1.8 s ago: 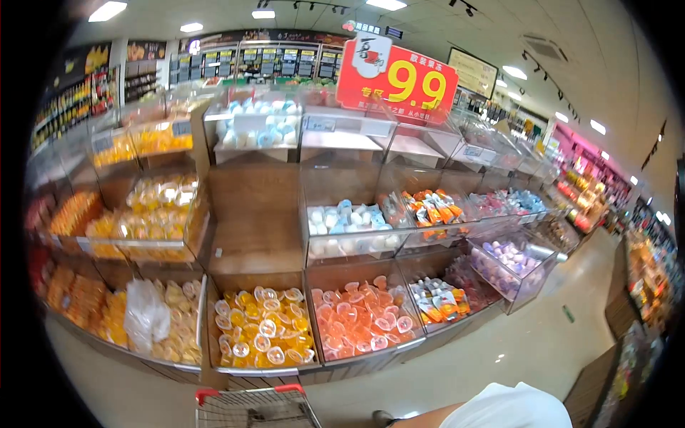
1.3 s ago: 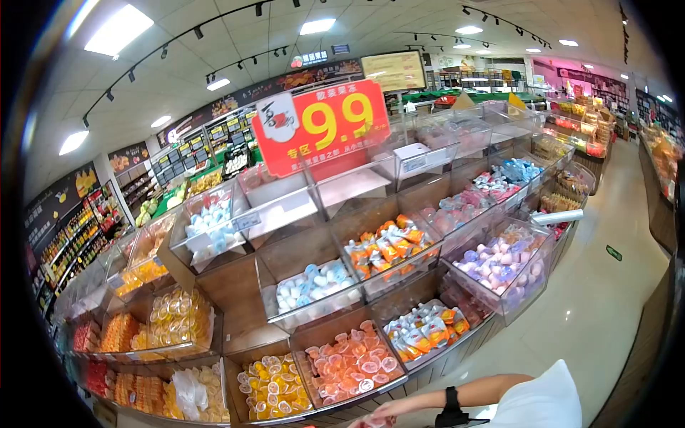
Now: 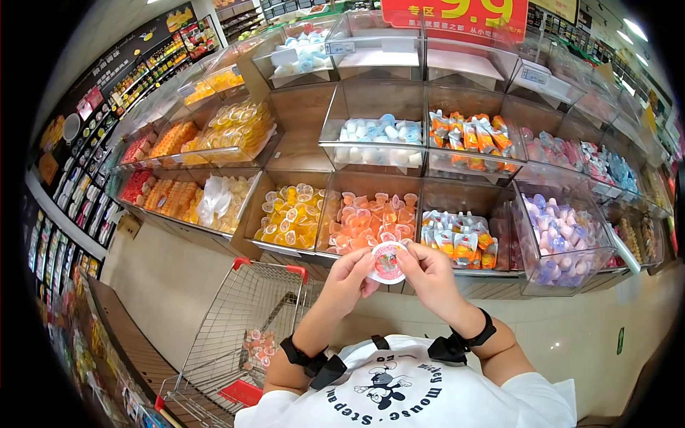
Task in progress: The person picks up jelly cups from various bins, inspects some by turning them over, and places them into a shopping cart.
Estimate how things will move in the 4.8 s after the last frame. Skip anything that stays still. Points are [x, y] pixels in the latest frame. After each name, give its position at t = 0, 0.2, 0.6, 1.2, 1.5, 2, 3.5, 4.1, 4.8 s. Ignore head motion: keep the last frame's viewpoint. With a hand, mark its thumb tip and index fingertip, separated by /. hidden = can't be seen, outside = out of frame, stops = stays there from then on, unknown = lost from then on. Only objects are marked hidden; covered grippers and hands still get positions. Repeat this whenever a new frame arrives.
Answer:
pink jelly cup: [387, 262] [381, 260] [351, 284] hidden hidden hidden hidden hidden hidden
pink jelly cup: hidden hidden hidden hidden hidden hidden [182, 383] outside outside
left hand: [371, 254]/[383, 263] [364, 253]/[376, 262] [340, 282]/[344, 293] [262, 375]/[266, 376] [281, 388]/[284, 390] [255, 378]/[259, 381] [182, 389]/[188, 389] outside unknown
right hand: [401, 254]/[407, 274] [393, 253]/[401, 272] [356, 279]/[357, 290] [322, 220]/[322, 224] [274, 304]/[277, 305] [267, 336]/[271, 335] [182, 376]/[187, 374] outside outside

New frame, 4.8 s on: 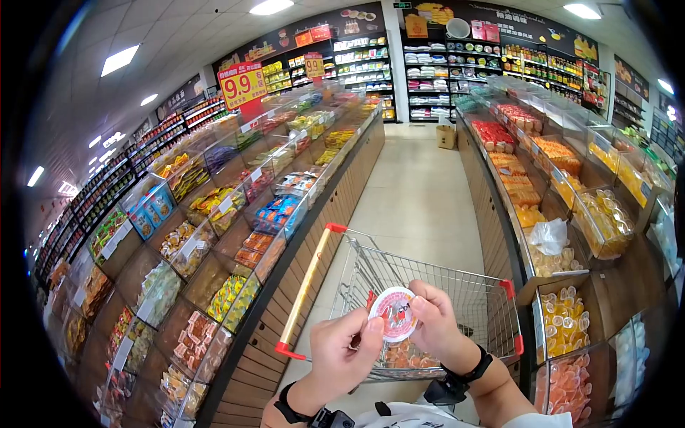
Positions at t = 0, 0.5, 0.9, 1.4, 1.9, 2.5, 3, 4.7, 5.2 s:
pink jelly cup: [395, 314] [414, 305] [525, 351] hidden hidden hidden hidden hidden hidden
left hand: [376, 320]/[371, 339] [401, 300]/[403, 319] [402, 347]/[400, 353] [387, 340]/[387, 345] [281, 250]/[276, 242] [207, 265]/[200, 248] [153, 289]/[153, 279] [376, 360]/[377, 355] unknown
right hand: [412, 298]/[417, 315] [431, 300]/[432, 316] [529, 354]/[523, 352] [525, 343]/[527, 343] [514, 169]/[516, 134] [532, 155]/[541, 130] [498, 175]/[511, 132] [465, 348]/[467, 348] unknown

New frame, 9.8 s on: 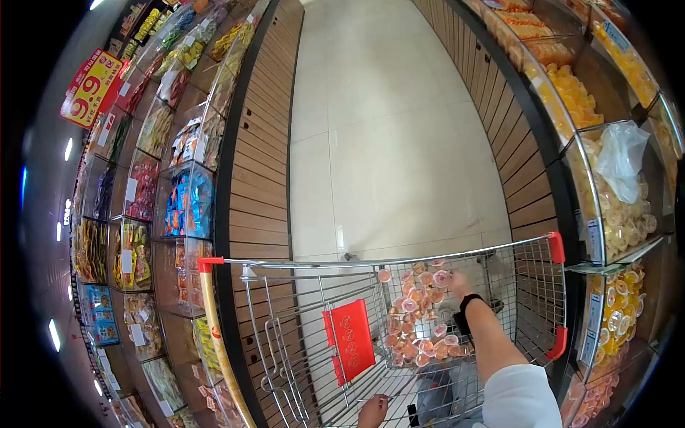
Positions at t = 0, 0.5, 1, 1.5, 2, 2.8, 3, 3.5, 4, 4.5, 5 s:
pink jelly cup: hidden hidden [436, 293] outside hidden hidden hidden hidden hidden hidden hidden
left hand: [384, 400]/[384, 398] [384, 397]/[383, 393] [377, 401]/[376, 396] outside unknown
right hand: [446, 277]/[451, 275] [437, 284]/[443, 285] [419, 303]/[423, 305] outside unknown

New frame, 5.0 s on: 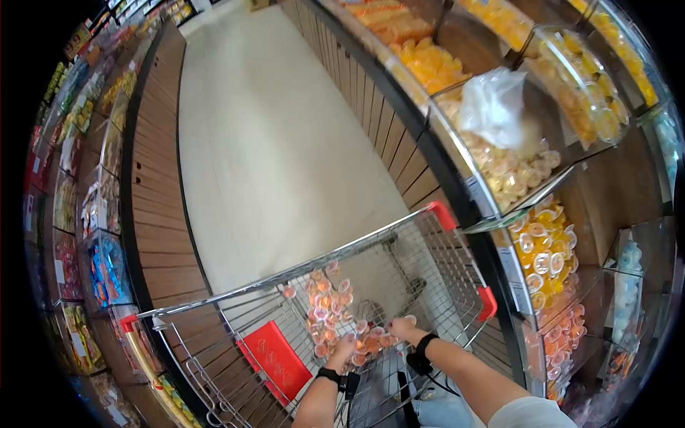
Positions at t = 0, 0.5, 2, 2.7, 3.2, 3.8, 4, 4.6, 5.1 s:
pink jelly cup: hidden [357, 332] hidden hidden hidden [577, 417] [557, 396] hidden hidden
right hand: [385, 327]/[389, 327] [358, 325]/[362, 329] unknown

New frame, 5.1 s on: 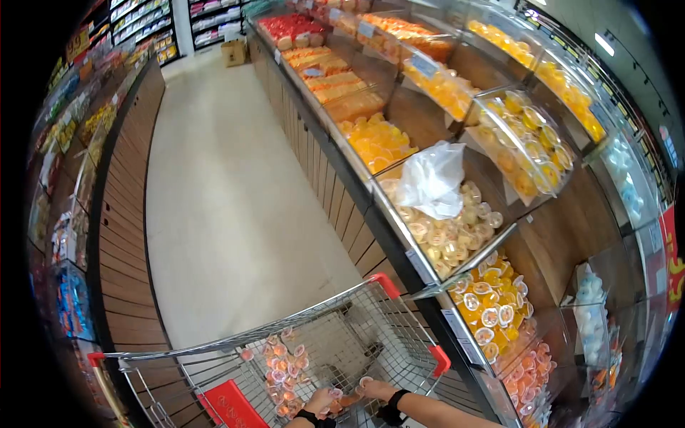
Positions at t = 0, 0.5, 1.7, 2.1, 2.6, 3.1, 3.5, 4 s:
pink jelly cup: [336, 394] [335, 393] hidden hidden hidden [558, 404] [562, 367] hidden

